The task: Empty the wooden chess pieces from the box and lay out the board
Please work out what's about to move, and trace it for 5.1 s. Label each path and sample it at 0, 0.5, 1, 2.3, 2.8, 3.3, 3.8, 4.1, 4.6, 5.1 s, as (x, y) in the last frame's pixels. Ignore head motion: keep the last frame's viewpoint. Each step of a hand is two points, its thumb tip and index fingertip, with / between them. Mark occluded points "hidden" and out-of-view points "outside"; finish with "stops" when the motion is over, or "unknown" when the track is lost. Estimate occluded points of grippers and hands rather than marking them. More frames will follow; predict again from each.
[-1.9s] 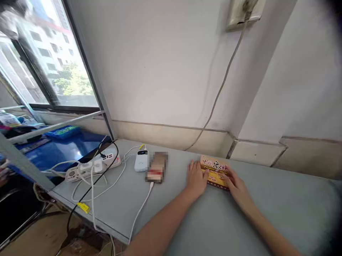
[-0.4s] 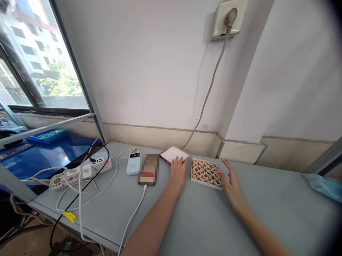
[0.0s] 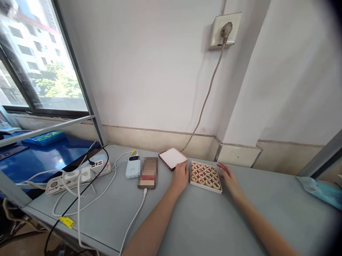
white chess box tray: (206, 177) (207, 187) stops
round wooden chess piece: hidden hidden (214, 176) hidden (226, 177) stops
round wooden chess piece: hidden hidden (216, 183) (218, 182) (226, 183) (226, 183) (226, 182) hidden hidden hidden
round wooden chess piece: hidden (217, 190) (217, 190) (217, 190) (217, 190) (217, 190) (230, 190) hidden hidden hidden
round wooden chess piece: (216, 186) (216, 186) (216, 186) (216, 186) (216, 186) (216, 186) (216, 186) (227, 193) (226, 192) (229, 191)
left hand: (187, 167)/(190, 162) (188, 168)/(192, 167) (190, 169)/(193, 169) (187, 172)/(191, 169) (187, 172)/(192, 169) stops
right hand: (220, 168)/(217, 163) (215, 175)/(210, 172) (216, 176)/(213, 174) (216, 182)/(217, 181) (225, 182)/(229, 183) (218, 191)/(216, 189) (229, 189)/(235, 190) (223, 197)/(222, 195) (222, 200)/(219, 193) (228, 197)/(230, 194)

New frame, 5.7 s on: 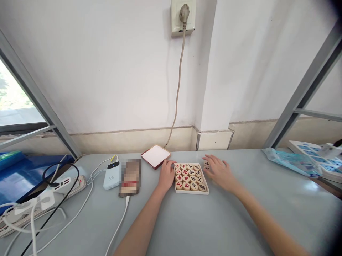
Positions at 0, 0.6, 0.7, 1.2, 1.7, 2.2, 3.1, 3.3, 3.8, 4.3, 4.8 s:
round wooden chess piece: (206, 162) (214, 161) (216, 161) (223, 160) (223, 160) (223, 160) (223, 160) (223, 160) (223, 160) (223, 160) hidden
round wooden chess piece: (207, 166) (217, 165) (218, 165) (227, 164) (227, 164) (227, 164) (227, 164) (227, 164) (227, 164) (227, 164) hidden
round wooden chess piece: hidden hidden (191, 168) (190, 166) (212, 160) (216, 159) stops
round wooden chess piece: hidden hidden hidden hidden hidden (190, 172) (217, 163) stops
round wooden chess piece: hidden hidden hidden hidden hidden hidden (193, 179) (194, 178) (210, 172) (223, 169) hidden
round wooden chess piece: hidden hidden hidden hidden hidden hidden (194, 186) (194, 186) (194, 186) (194, 185) (209, 173)
right hand: (206, 167)/(203, 160) (228, 167)/(214, 154) (221, 164)/(205, 151) (196, 168)/(185, 164) (215, 160)/(212, 157) (192, 169)/(183, 169) (221, 165)/(211, 159) (199, 178)/(189, 172) (211, 173)/(208, 170) (197, 194)/(192, 188) (208, 177)/(205, 176)

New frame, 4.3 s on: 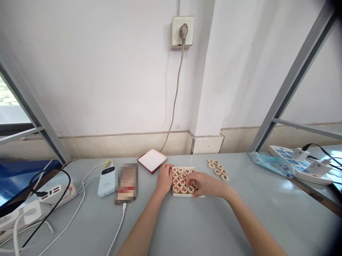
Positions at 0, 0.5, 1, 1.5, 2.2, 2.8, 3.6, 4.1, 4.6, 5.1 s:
white chess box tray: (188, 181) (187, 181) (188, 181) (188, 183) (189, 183) (188, 184) (188, 184) (188, 184) (188, 184) (191, 188)
round wooden chess piece: (191, 188) (205, 176) (212, 177) (220, 177) hidden hidden hidden hidden hidden hidden
round wooden chess piece: hidden hidden hidden hidden hidden hidden hidden (184, 183) (204, 179) hidden
right hand: (195, 197)/(190, 191) (204, 180)/(201, 179) (196, 172)/(186, 165) (185, 173)/(177, 169) (192, 173)/(184, 168) (207, 170)/(205, 169) (197, 179)/(192, 176) (192, 187)/(186, 181) (203, 181)/(200, 179) (185, 173)/(179, 166)

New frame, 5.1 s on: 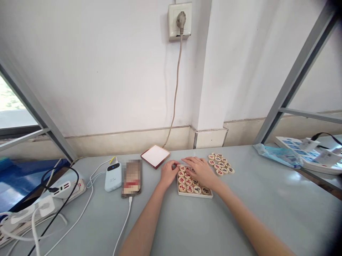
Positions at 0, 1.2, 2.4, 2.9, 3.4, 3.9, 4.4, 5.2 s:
white chess box tray: (194, 181) (191, 179) (183, 175) (185, 179) stops
round wooden chess piece: (183, 169) (205, 158) (205, 158) (205, 158) (205, 158) (205, 158) (205, 158) hidden
round wooden chess piece: hidden (178, 172) hidden (205, 163) (205, 163) (205, 163) (205, 163) hidden
round wooden chess piece: hidden hidden hidden (177, 177) (206, 166) (212, 168) (212, 168) hidden
round wooden chess piece: hidden hidden hidden hidden (172, 184) (173, 184) (180, 181) (212, 168)
left hand: (179, 166)/(180, 165) (176, 165)/(179, 165) (168, 162)/(171, 161) (173, 165)/(175, 164) (171, 164)/(173, 163) stops
right hand: (188, 167)/(182, 161) (184, 177)/(174, 177) (191, 166)/(186, 163) (180, 178)/(174, 175) (208, 168)/(202, 170) (175, 185)/(170, 188) (183, 184)/(176, 183) (213, 174)/(210, 167)

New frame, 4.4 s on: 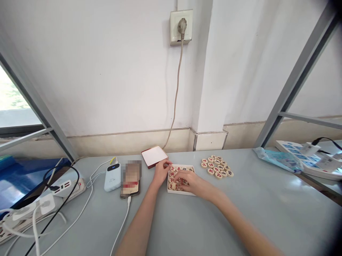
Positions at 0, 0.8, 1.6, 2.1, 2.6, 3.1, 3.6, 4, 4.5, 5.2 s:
round wooden chess piece: (179, 183) (211, 170) (224, 178) (224, 178) (224, 178) hidden hidden hidden hidden hidden
round wooden chess piece: hidden hidden hidden hidden (192, 171) (193, 172) (192, 173) (192, 173) (192, 173) (227, 163)
right hand: (182, 186)/(175, 185) (212, 176)/(209, 170) (229, 176)/(228, 171) (230, 179)/(237, 182) (237, 172)/(235, 174) (190, 171)/(191, 171) (189, 172)/(192, 173) (190, 173)/(190, 172) (189, 173)/(193, 175) (227, 161)/(227, 160)

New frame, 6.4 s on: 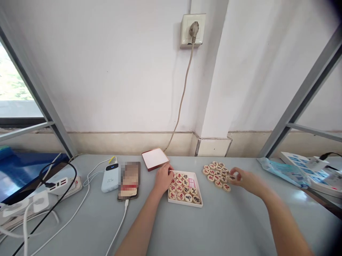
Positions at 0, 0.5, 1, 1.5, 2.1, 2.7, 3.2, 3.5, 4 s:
round wooden chess piece: (194, 192) (194, 192) (194, 190) (234, 177) hidden hidden hidden hidden hidden
round wooden chess piece: (196, 200) (196, 200) (196, 200) (196, 200) (196, 200) (192, 189) (244, 192) (239, 189) (237, 188)

